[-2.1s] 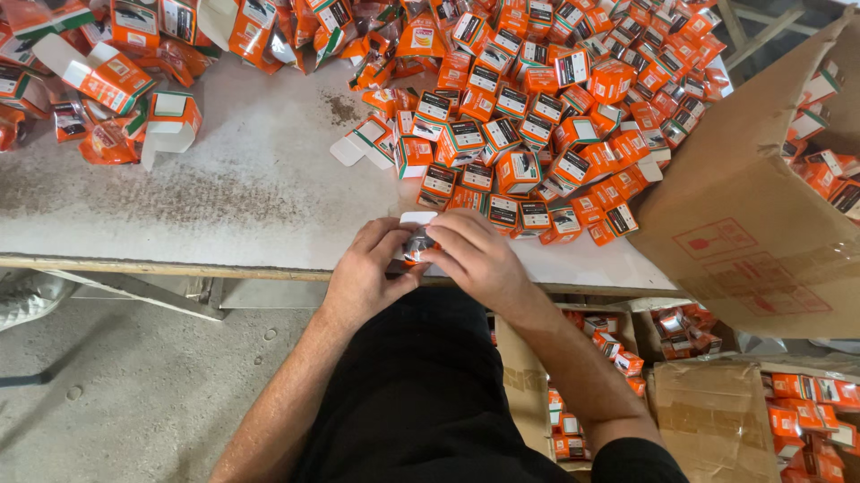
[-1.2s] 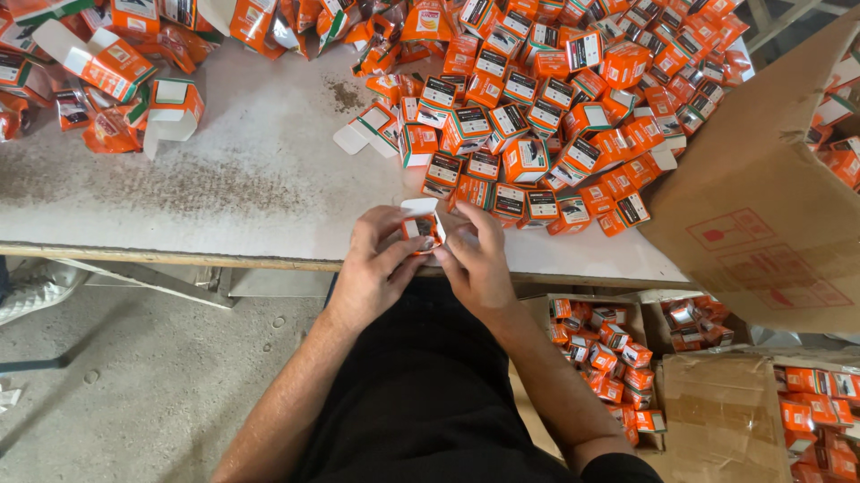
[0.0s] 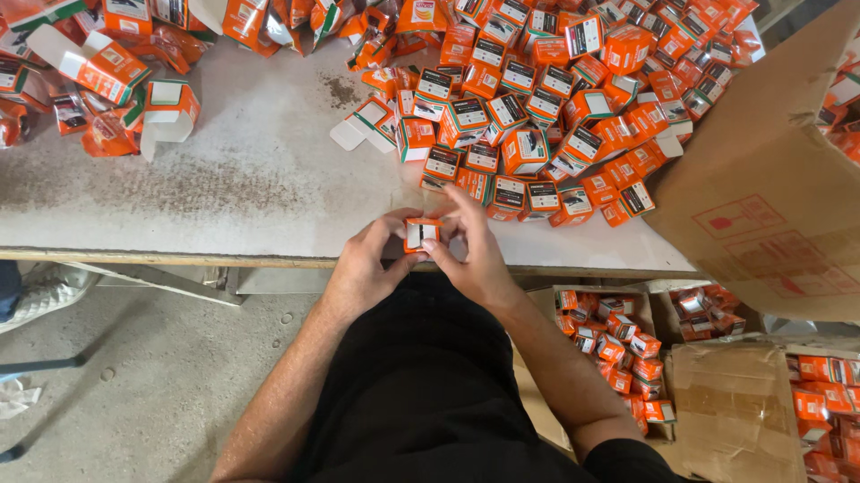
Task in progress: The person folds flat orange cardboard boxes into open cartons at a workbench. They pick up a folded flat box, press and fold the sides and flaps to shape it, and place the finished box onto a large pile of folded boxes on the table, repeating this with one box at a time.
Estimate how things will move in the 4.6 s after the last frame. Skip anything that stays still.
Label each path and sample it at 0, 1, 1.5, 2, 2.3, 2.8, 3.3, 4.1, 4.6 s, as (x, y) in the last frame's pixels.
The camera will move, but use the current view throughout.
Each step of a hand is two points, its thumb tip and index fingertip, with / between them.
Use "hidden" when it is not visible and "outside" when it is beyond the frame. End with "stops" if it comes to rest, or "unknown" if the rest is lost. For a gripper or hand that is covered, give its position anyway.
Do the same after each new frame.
small orange carton: (422, 235) (419, 235) (500, 154) (588, 68) stops
small orange carton: (169, 110) (169, 110) (169, 110) (169, 110) (179, 81) (243, 93) (412, 221) (419, 224) (412, 219)
orange plastic packet with part: hidden hidden (364, 28) (382, 217) (408, 221) (419, 236) (429, 250) (446, 215) (482, 243)
left hand: (422, 258)/(401, 234) (409, 265)/(411, 253) (379, 65)/(385, 55) (371, 212)/(378, 201) (202, 108)/(230, 75) (248, 100)/(228, 81) (396, 223)/(385, 223) (413, 257)/(390, 244) (414, 249)/(400, 194)
right hand: (429, 245)/(444, 197) (427, 260)/(421, 236) (559, 147)/(587, 108) (379, 248)/(367, 200) (403, 237)/(377, 206) (393, 232)/(411, 236) (401, 250)/(419, 228) (427, 217)/(433, 196) (451, 252)/(489, 216)

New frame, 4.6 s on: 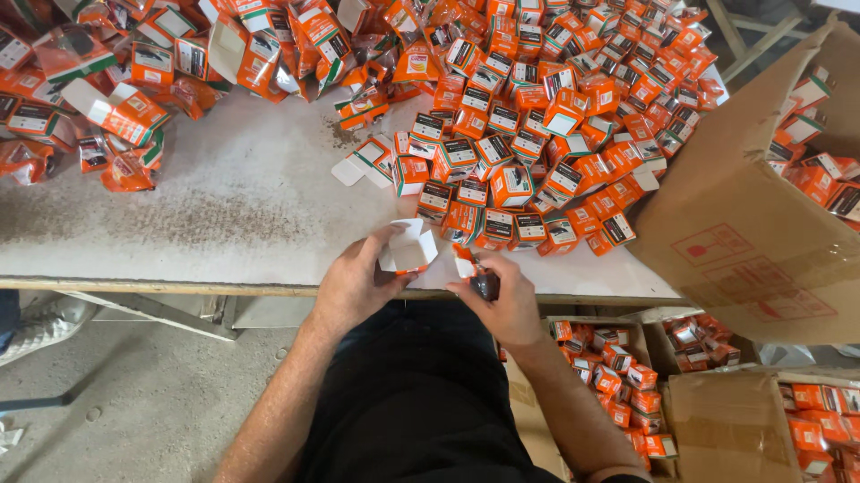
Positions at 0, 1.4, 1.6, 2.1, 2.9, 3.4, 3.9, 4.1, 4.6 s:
small orange carton: (407, 250) (413, 254) (415, 254) (417, 256) (419, 264) (417, 265) (416, 265) (417, 262) (546, 193)
orange plastic packet with part: (474, 272) (419, 261) (420, 262) (419, 260) hidden hidden hidden hidden hidden
left hand: (409, 279)/(395, 227) (422, 286)/(418, 233) (418, 286)/(421, 240) (419, 282)/(399, 245) (420, 286)/(399, 267) (422, 287)/(401, 248) (412, 293)/(413, 277) (409, 295)/(413, 276) (395, 281)/(391, 255)
right hand: (445, 281)/(480, 247) (435, 257)/(426, 244) (436, 250)/(429, 241) (441, 280)/(420, 248) (429, 270)/(447, 238) (425, 275)/(424, 259) (425, 290)/(424, 272) (426, 290)/(421, 271) (549, 212)/(562, 190)

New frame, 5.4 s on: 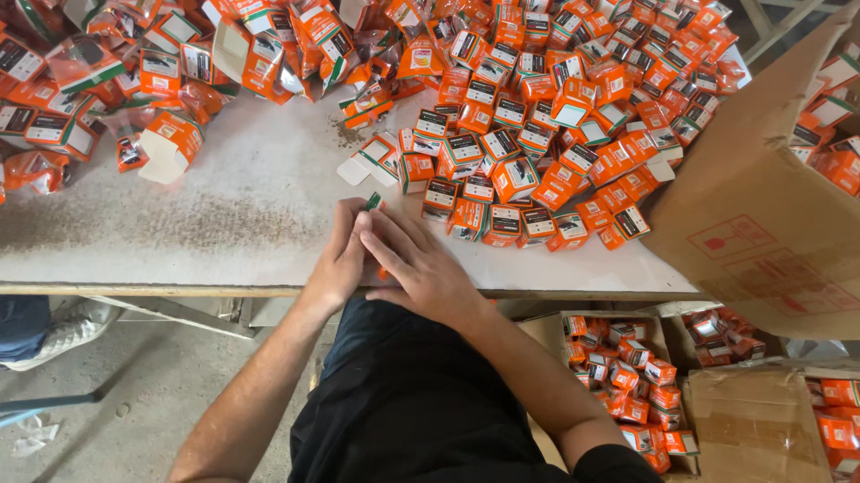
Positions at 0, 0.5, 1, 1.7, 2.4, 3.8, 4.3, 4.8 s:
small orange carton: (171, 142) (163, 116) (334, 234) (424, 266) (417, 253) (433, 253) (432, 263) (427, 260)
orange plastic packet with part: (375, 235) (378, 261) (411, 275) (452, 245) (440, 244) hidden hidden hidden
left hand: (364, 219)/(370, 209) (184, 162)/(219, 131) (317, 213)/(321, 193) (419, 293)/(397, 269) (421, 278)/(417, 221) (426, 281)/(426, 258) (429, 285)/(412, 249) (423, 286)/(422, 273)
right hand: (378, 290)/(370, 235) (366, 281)/(365, 255) (404, 271)/(387, 258) (442, 245)/(445, 226) (433, 269)/(431, 236) (438, 266)/(435, 247) (439, 272)/(435, 251) (438, 283)/(429, 258)

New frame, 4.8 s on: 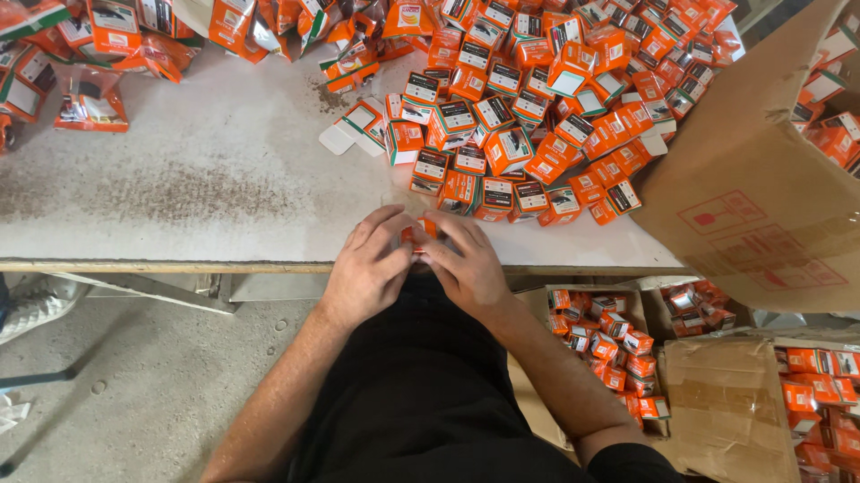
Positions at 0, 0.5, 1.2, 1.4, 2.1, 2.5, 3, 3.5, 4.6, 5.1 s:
small orange carton: (417, 235) (585, 169) (594, 161) stops
small orange carton: (116, 28) (116, 28) (116, 28) (111, 20) (252, 121) (405, 234) (405, 227) (406, 228) (411, 223) (423, 222)
orange plastic packet with part: (351, 70) (349, 62) (367, 243) (388, 245) (416, 241) (433, 239) (430, 225) (444, 226) (415, 228) (422, 227)
left hand: (411, 262)/(411, 248) (348, 86)/(337, 39) (330, 224)/(334, 221) (143, 58)/(134, 33) (259, 162)/(222, 107) (382, 260)/(388, 226) (412, 257)/(396, 226) (411, 257)/(405, 203) (415, 255)/(396, 217) (415, 251)/(414, 222)
right hand: (426, 258)/(418, 233) (584, 182)/(598, 156) (376, 248)/(349, 216) (389, 251)/(380, 231) (382, 238)/(366, 215) (425, 239)/(417, 216) (418, 223)/(426, 214) (445, 244)/(473, 205) (422, 245)/(415, 219) (452, 237)/(451, 210)

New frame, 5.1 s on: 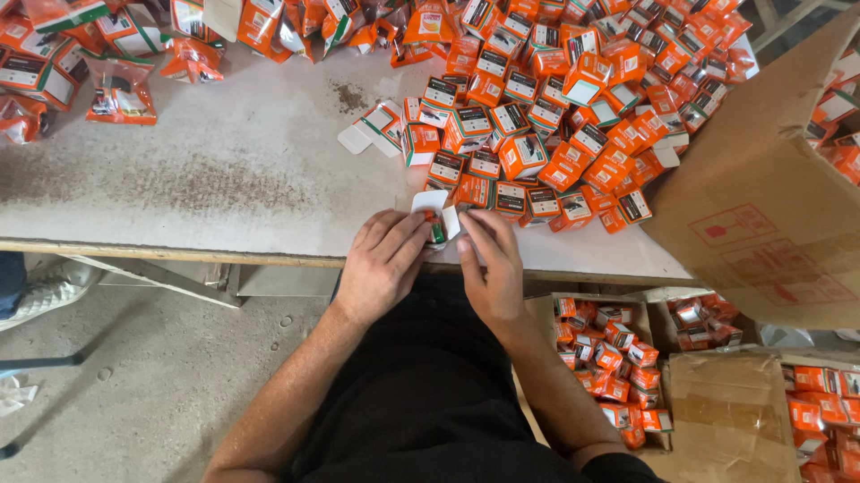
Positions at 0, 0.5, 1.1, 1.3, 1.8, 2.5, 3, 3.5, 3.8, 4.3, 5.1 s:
small orange carton: (435, 223) (427, 224) (429, 232) (426, 232) (428, 232) (521, 138) stops
small orange carton: outside outside outside outside outside outside outside outside outside outside (326, 53)
orange plastic packet with part: hidden hidden hidden hidden hidden hidden (320, 35) (371, 238) (383, 252) (396, 251) (416, 249)
left hand: (425, 252)/(426, 223) (422, 254)/(412, 232) (419, 255)/(407, 223) (417, 257)/(415, 232) (416, 264)/(420, 246) (351, 50)/(346, 30) (347, 40)/(339, 25) (373, 215)/(376, 216) (342, 5)/outside (333, 28)/outside (336, 86)/(313, 24)
right hand: (462, 239)/(462, 213) (430, 237)/(443, 193) (430, 245)/(425, 227) (430, 244)/(424, 229) (435, 256)/(422, 235) (483, 231)/(491, 211) (427, 265)/(424, 253) (368, 261)/(364, 225) (370, 281)/(365, 227) (386, 267)/(372, 248) (387, 240)/(388, 223)

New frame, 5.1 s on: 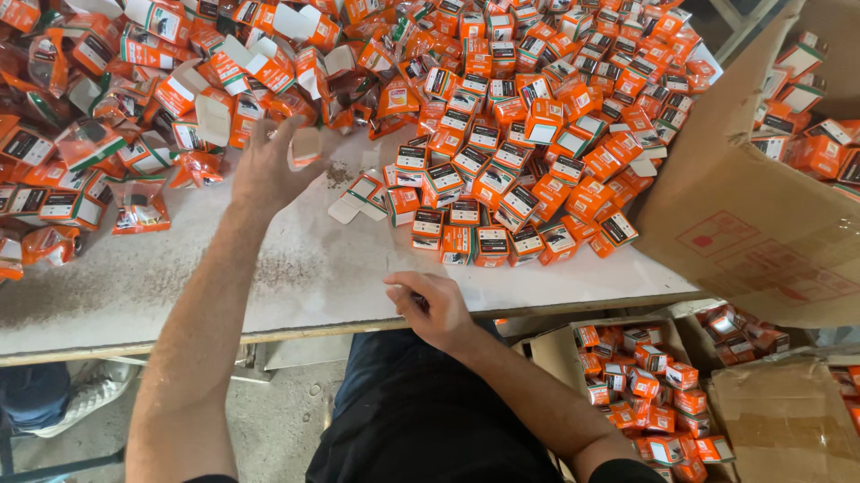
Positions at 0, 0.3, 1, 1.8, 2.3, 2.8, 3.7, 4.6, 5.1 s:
small orange carton: (304, 145) (333, 153) (407, 290) (416, 287) (428, 288) (429, 281) (438, 283) (434, 293) (434, 295)
orange plastic packet with part: (418, 301) (417, 292) (419, 289) (421, 285) (433, 293) (435, 285) (442, 284) hidden hidden
left hand: (325, 164)/(298, 117) (337, 167)/(342, 151) (399, 322)/(392, 284) (434, 311)/(416, 262) (437, 314)/(425, 276) (435, 315)/(415, 281) (437, 314)/(428, 282) (437, 317)/(410, 294) (434, 318)/(428, 281)
right hand: (389, 297)/(388, 280) (397, 307)/(389, 286) (425, 275)/(431, 273) (412, 299)/(425, 272) (433, 293)/(436, 273) (433, 309)/(431, 276) (465, 297)/(463, 262) (447, 318)/(434, 284) (449, 310)/(438, 285)

